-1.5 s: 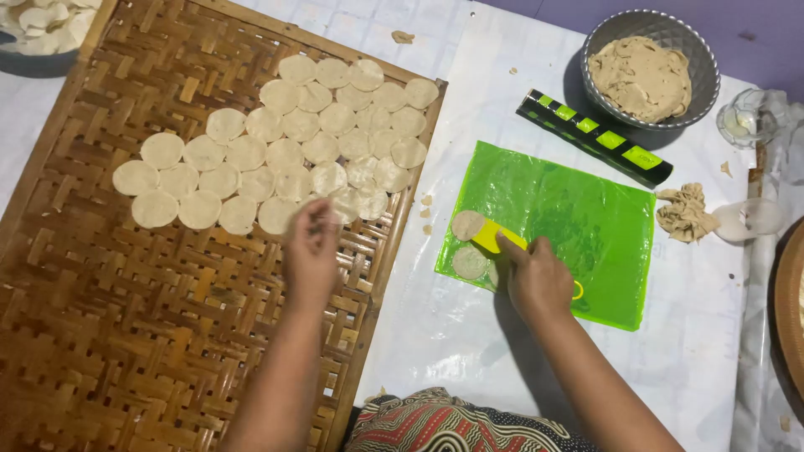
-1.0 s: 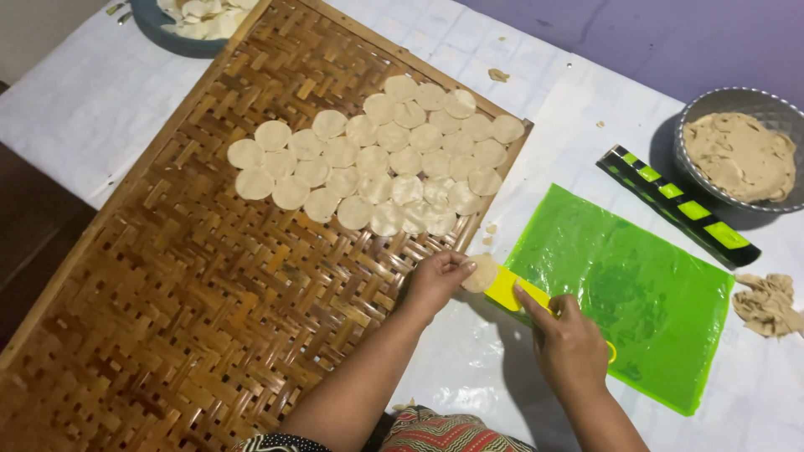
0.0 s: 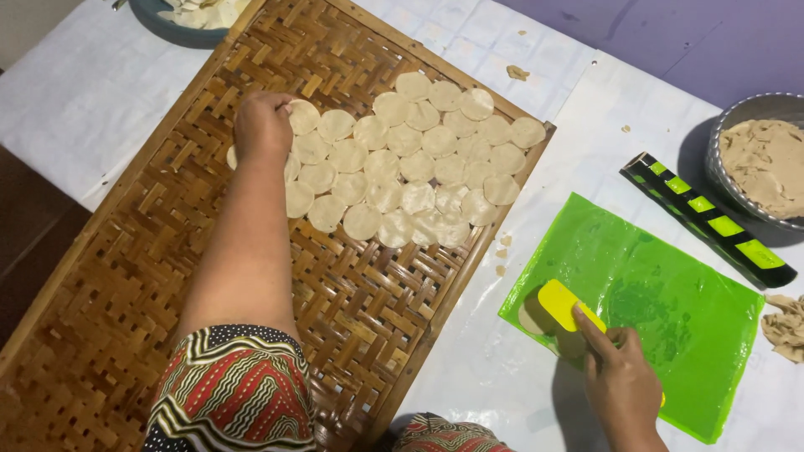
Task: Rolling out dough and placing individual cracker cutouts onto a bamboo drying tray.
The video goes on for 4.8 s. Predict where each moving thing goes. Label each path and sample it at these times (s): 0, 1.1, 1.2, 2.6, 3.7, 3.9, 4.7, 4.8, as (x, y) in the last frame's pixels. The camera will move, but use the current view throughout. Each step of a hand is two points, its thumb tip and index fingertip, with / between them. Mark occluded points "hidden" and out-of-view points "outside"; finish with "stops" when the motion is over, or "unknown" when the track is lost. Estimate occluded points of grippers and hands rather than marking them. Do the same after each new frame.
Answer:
yellow plastic spatula: (593, 333) (632, 403) (631, 395) (597, 400) (597, 391) (602, 387) (617, 396) (614, 399)
round dough cutout: (301, 117) (383, 186) stops
round dough cutout: (569, 344) (569, 344) (574, 336) (462, 288) (476, 300) stops
round dough cutout: (535, 315) (535, 315) (535, 315) (535, 315) (535, 315) (533, 332) (523, 327) (523, 327)
left hand: (281, 112)/(293, 106) (489, 317)/(495, 291) (500, 328)/(505, 303) (447, 280)/(451, 269) (529, 370)/(528, 328) (536, 360)/(528, 335) (464, 299)/(463, 291) (467, 309)/(478, 307)
right hand: (594, 356)/(578, 318) (628, 398)/(601, 379) (630, 396)/(617, 377) (578, 400)/(571, 375) (576, 375)/(564, 367) (587, 377)/(567, 359) (608, 397)/(590, 371) (602, 396)/(583, 375)

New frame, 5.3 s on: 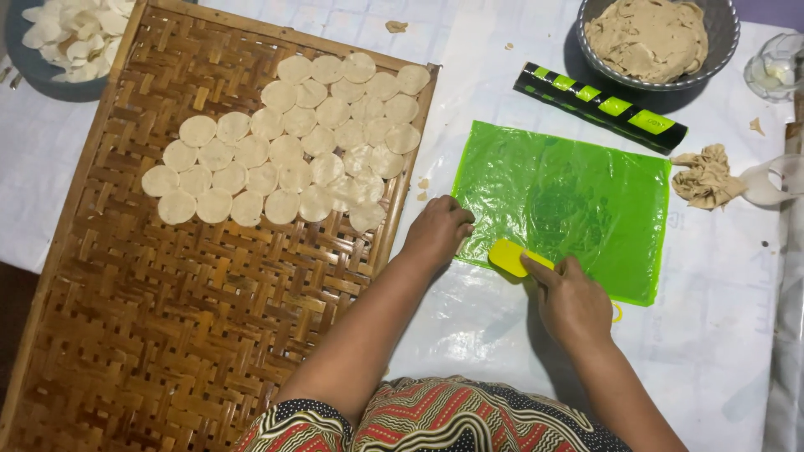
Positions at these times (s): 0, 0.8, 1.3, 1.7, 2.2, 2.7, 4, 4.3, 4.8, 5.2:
yellow plastic spatula: (550, 276) (552, 274) (554, 260) (554, 260) (554, 260) (554, 260) (554, 260) (554, 260) (546, 259) (686, 253)
round dough cutout: (437, 237) (401, 238) (442, 295) (451, 282) (443, 276) (435, 270) (325, 222) stops
left hand: (469, 227)/(471, 223) (400, 233)/(398, 229) (444, 281)/(444, 275) (441, 271)/(440, 264) (466, 289)/(471, 255) (436, 271)/(440, 261) (305, 220)/(298, 196) (304, 221)/(301, 199) (409, 229)/(408, 230) (483, 241)/(473, 208)
right hand: (543, 281)/(526, 266) (549, 280)/(531, 262) (475, 276)/(451, 258) (470, 286)/(472, 280) (470, 286)/(471, 281) (461, 279)/(452, 252) (500, 275)/(492, 264) (505, 275)/(496, 265) (553, 281)/(560, 258) (670, 286)/(679, 267)

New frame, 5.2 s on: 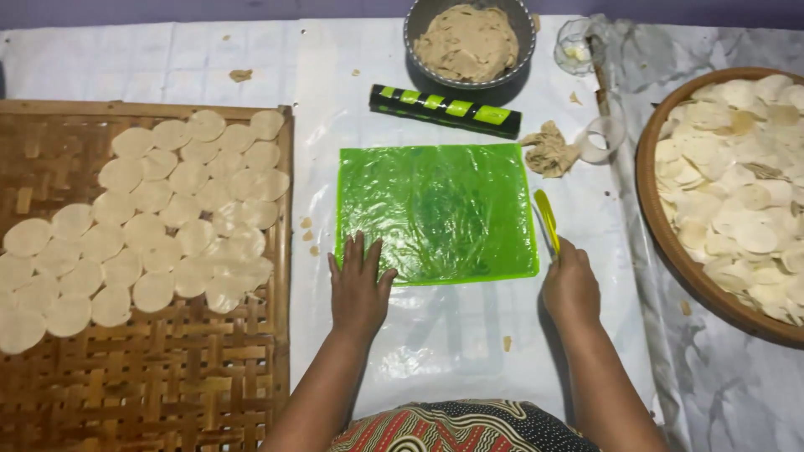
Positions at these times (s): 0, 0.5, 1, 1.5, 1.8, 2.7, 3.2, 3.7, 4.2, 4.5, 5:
yellow plastic spatula: (553, 236) (546, 207) stops
black and green striped rolling pin: (445, 112) (445, 112) (445, 112) (442, 116) (464, 126) (419, 184) (423, 182) (427, 223) (429, 245) (431, 229) (437, 200)
lump of beige dough scraps: (549, 149) (545, 142) (432, 181) (432, 198) (430, 197) (423, 196) (423, 196) (432, 199) stops
left hand: (396, 269)/(379, 241) (387, 276)/(369, 248) (382, 275)/(366, 248) (464, 211)/(444, 166) (452, 197)/(440, 168) (382, 149)/(371, 128) (390, 147)/(373, 123) (407, 246)/(396, 214) (401, 268)/(392, 237) (409, 247)/(399, 217) (411, 195)/(406, 180)
right hand: (556, 262)/(559, 244) (516, 162)/(534, 127) (414, 205)/(422, 178) (473, 141)/(489, 111) (490, 161)/(507, 141) (444, 148)/(456, 136) (450, 150)/(470, 129) (457, 193)/(462, 176) (455, 191)/(457, 202) (459, 205)/(472, 214) (466, 177)/(474, 163)

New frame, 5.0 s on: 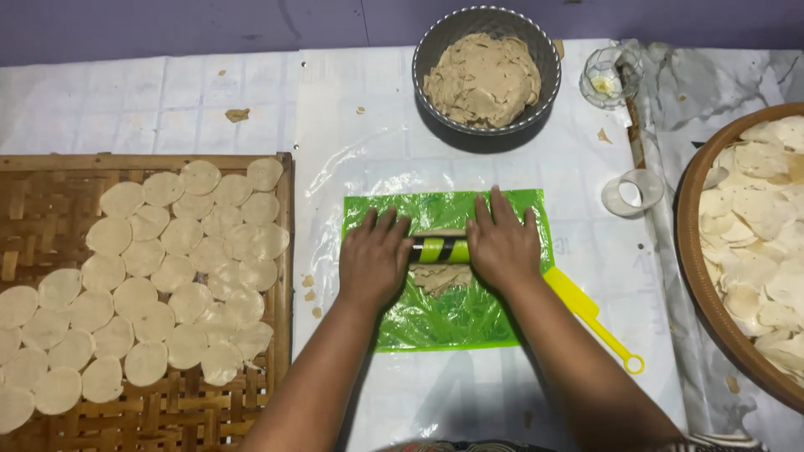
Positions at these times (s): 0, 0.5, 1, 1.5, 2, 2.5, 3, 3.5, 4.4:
black and green striped rolling pin: (440, 250) (439, 255) (435, 249) (440, 264) (436, 273) (436, 250) (435, 265) (435, 294) (433, 296)
left hand: (413, 240)/(407, 220) (407, 245)/(397, 218) (402, 239)/(393, 211) (399, 236)/(384, 201) (395, 247)/(385, 219) (394, 211)/(378, 179) (393, 211)/(373, 180) (404, 307)/(380, 263) (379, 297)/(376, 259)
right hand: (472, 220)/(480, 202) (467, 233)/(492, 205) (462, 224)/(484, 194) (475, 214)/(491, 191) (471, 233)/(485, 205) (460, 195)/(473, 168) (462, 205)/(473, 184) (470, 315)/(466, 273) (486, 311)/(476, 275)

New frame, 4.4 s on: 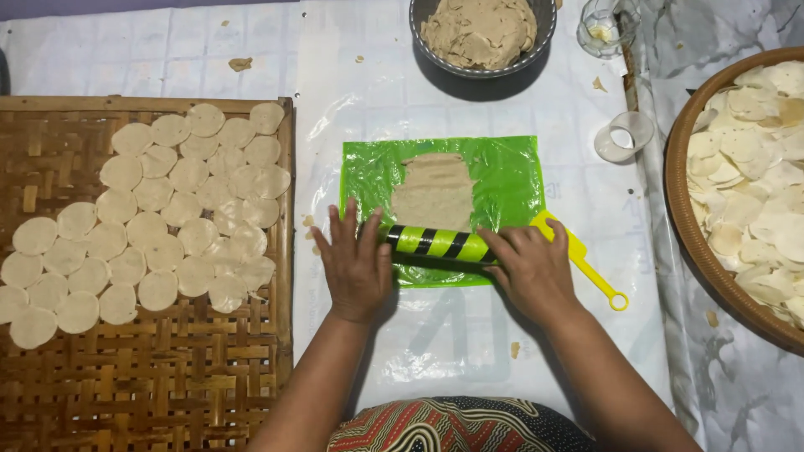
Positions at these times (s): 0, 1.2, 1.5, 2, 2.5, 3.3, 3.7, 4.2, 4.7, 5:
black and green striped rolling pin: (436, 244) (434, 269) (437, 224) (438, 260) (436, 262) (434, 215) stops
left hand: (383, 244)/(381, 208) (387, 281)/(389, 253) (399, 208)/(387, 186) (401, 267)/(391, 234) (388, 274)/(389, 236) (403, 172)/(391, 152) (404, 172)/(389, 152) (403, 171)/(388, 150) (403, 171)/(389, 149) (399, 181)/(389, 156)
right hand: (488, 265)/(479, 229) (490, 283)/(481, 251) (470, 215)/(488, 192) (468, 279)/(487, 233) (484, 286)/(477, 248) (457, 172)/(478, 146) stops

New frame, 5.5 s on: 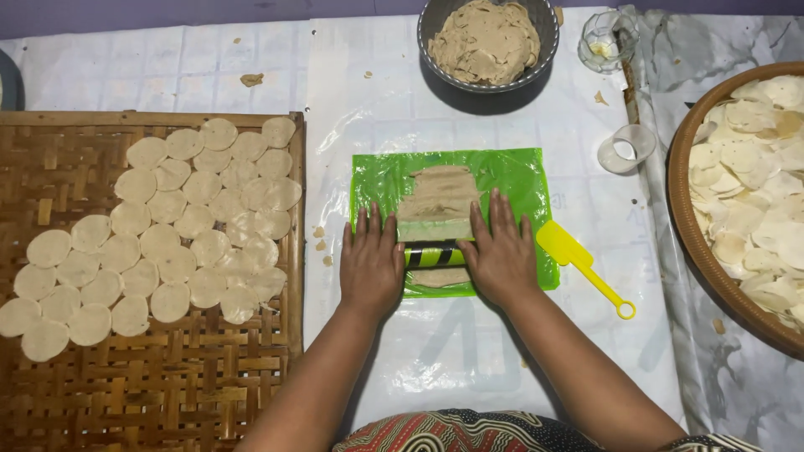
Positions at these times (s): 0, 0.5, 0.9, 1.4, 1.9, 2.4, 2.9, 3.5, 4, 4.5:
black and green striped rolling pin: (435, 255) (432, 277) (428, 205) (429, 206) (434, 220) (433, 219) (430, 238) (437, 259) (434, 306) (425, 212)
left hand: (402, 243)/(392, 214) (372, 288)/(386, 258) (386, 220)/(386, 183) (395, 201)/(384, 180) (396, 227)/(386, 197) (393, 224)/(386, 197) (389, 203)/(379, 174) (396, 218)/(375, 187) (391, 321)/(388, 290) (387, 185)/(378, 159)
right hand: (460, 238)/(474, 205) (480, 291)/(468, 259) (468, 219)/(467, 184) (450, 210)/(468, 175) (449, 235)/(473, 199) (450, 224)/(472, 192) (456, 193)/(470, 170) (460, 208)/(467, 182) (478, 321)/(472, 283) (450, 194)/(475, 167)

